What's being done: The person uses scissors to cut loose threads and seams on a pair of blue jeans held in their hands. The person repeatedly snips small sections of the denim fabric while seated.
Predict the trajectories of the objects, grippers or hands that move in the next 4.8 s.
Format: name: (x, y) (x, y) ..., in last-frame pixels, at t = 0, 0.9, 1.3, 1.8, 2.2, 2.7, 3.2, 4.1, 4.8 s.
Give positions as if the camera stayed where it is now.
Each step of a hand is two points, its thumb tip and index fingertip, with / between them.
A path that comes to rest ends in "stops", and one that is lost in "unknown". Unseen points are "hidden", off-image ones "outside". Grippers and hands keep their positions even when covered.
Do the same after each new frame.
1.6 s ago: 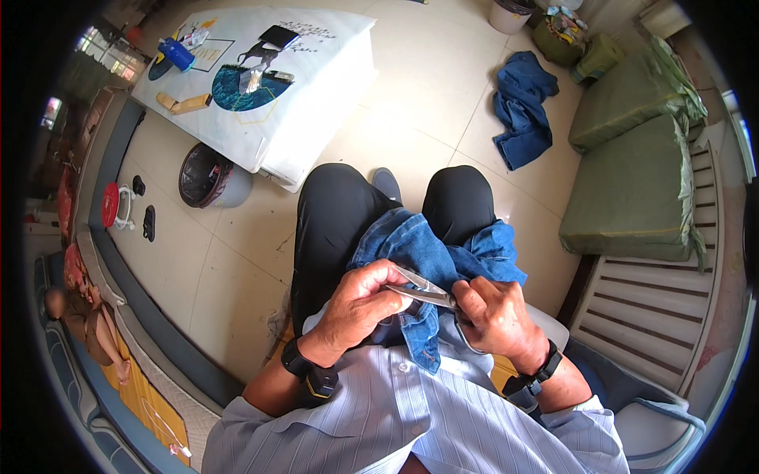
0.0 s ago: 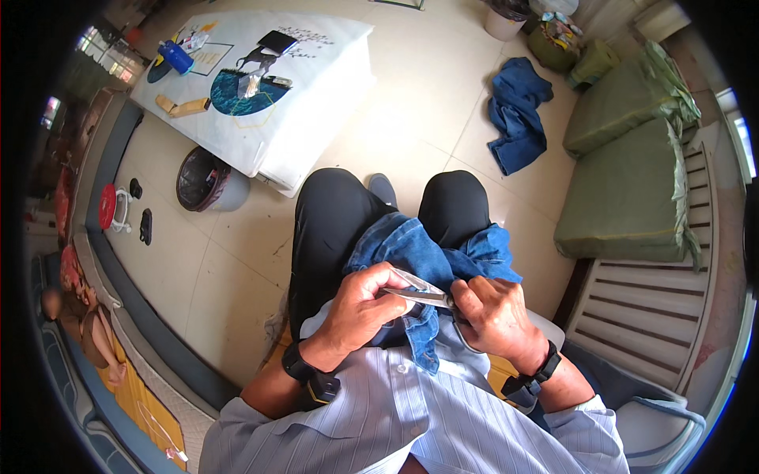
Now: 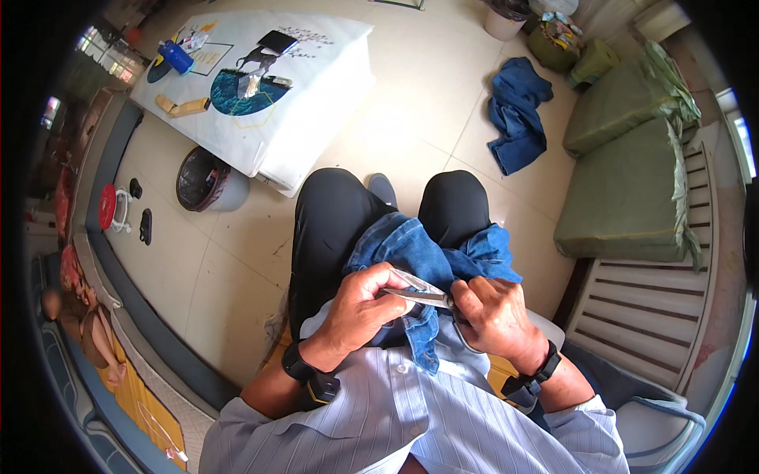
large metal scissors: (444, 300) (470, 265) (427, 270) (414, 279) (417, 280) (411, 267) (410, 260) (405, 276) (393, 302)
left hand: (406, 300)/(408, 294) (388, 301)/(388, 289) (370, 301)/(367, 286) (376, 337)/(365, 330) (385, 338)/(382, 321) (380, 324)/(390, 302) (367, 304)/(378, 291) (369, 315)/(377, 311) (389, 308)/(385, 299)
right hand: (459, 309)/(458, 294) (455, 304)/(458, 280) (412, 315)/(409, 277) (404, 328)/(400, 290) (403, 329)/(401, 293) (404, 311)/(399, 281) (400, 301)/(395, 270) (398, 318)/(393, 283) (402, 317)/(389, 288)

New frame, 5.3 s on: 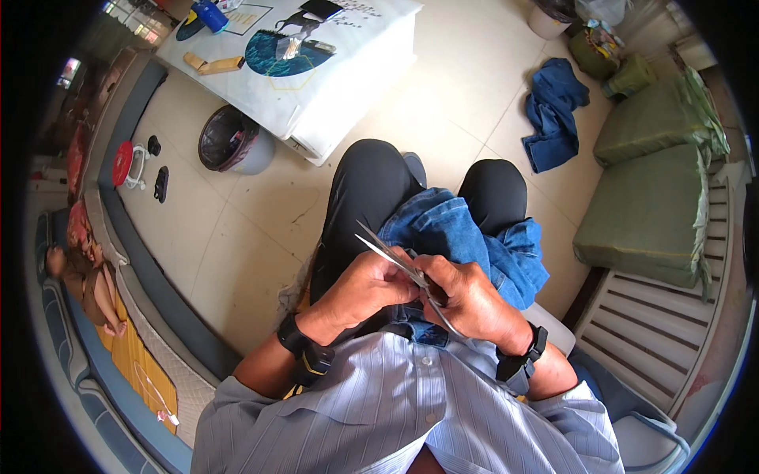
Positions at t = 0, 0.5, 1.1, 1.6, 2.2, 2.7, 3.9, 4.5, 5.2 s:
large metal scissors: (420, 280) (443, 260) (455, 249) (454, 251) (474, 271) (449, 285) (475, 249) (500, 232) (488, 300)
left hand: (419, 292)/(420, 277) (412, 305)/(411, 298) (422, 322)/(417, 289) (411, 289)/(420, 278) (430, 295)/(434, 290) (433, 297)/(432, 290) (443, 311)/(440, 283) (432, 305)/(434, 280) (429, 303)/(427, 270)
right hand: (425, 302)/(414, 271) (434, 300)/(427, 271) (440, 288)/(436, 256) (444, 285)/(439, 254) (457, 299)/(456, 267) (451, 303)/(441, 274) (459, 284)/(458, 255) (482, 271)/(480, 239) (502, 313)/(496, 289)

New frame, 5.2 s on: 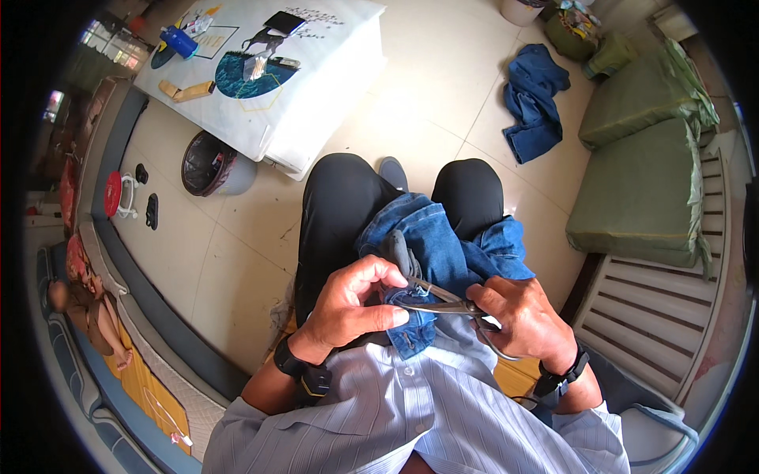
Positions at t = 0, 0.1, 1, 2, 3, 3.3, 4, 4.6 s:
large metal scissors: (467, 308) (464, 306) (458, 303) (484, 286) (423, 267) (432, 274) (419, 284) (435, 261)
blue denim jeans: (435, 255) (435, 255) (436, 256) (433, 257) (429, 250) (419, 256) (431, 255) (417, 254)
left hand: (402, 318)/(398, 284) (403, 320)/(396, 285) (404, 321)/(380, 291) (402, 321)/(379, 288) (369, 300)/(362, 300) (371, 310)/(363, 292) (377, 307)/(372, 295) (371, 307)/(364, 285)
right hand: (484, 320)/(474, 297) (480, 316)/(471, 296) (477, 310)/(471, 293) (487, 300)/(486, 283) (405, 312)/(404, 271) (405, 311)/(409, 269) (397, 316)/(399, 276) (411, 301)/(410, 260)

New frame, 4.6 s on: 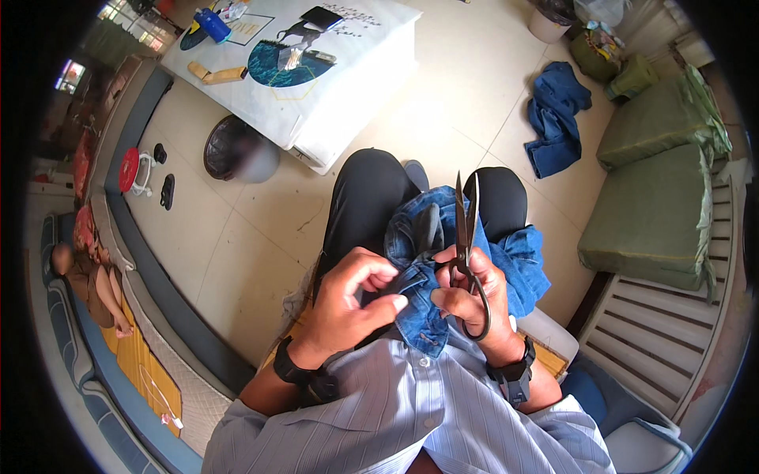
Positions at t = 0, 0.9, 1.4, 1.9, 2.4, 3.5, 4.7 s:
large metal scissors: (463, 260) (452, 250) (451, 251) (438, 272) (482, 242) (441, 245) (443, 236)
blue denim jeans: (446, 251) (456, 245) (461, 246) (467, 244) (450, 252) stops
left hand: (396, 299)/(393, 276) (394, 286)/(404, 274) (397, 291)/(398, 272) (423, 285)/(421, 274) (416, 289)/(414, 274) (370, 280)/(366, 273) (396, 282)/(394, 244)
right hand: (436, 296)/(438, 257) (436, 289)/(430, 256) (428, 295)/(431, 255) (437, 293)/(440, 258) (457, 286)/(456, 247) (414, 281)/(427, 250) (421, 275)/(427, 243)

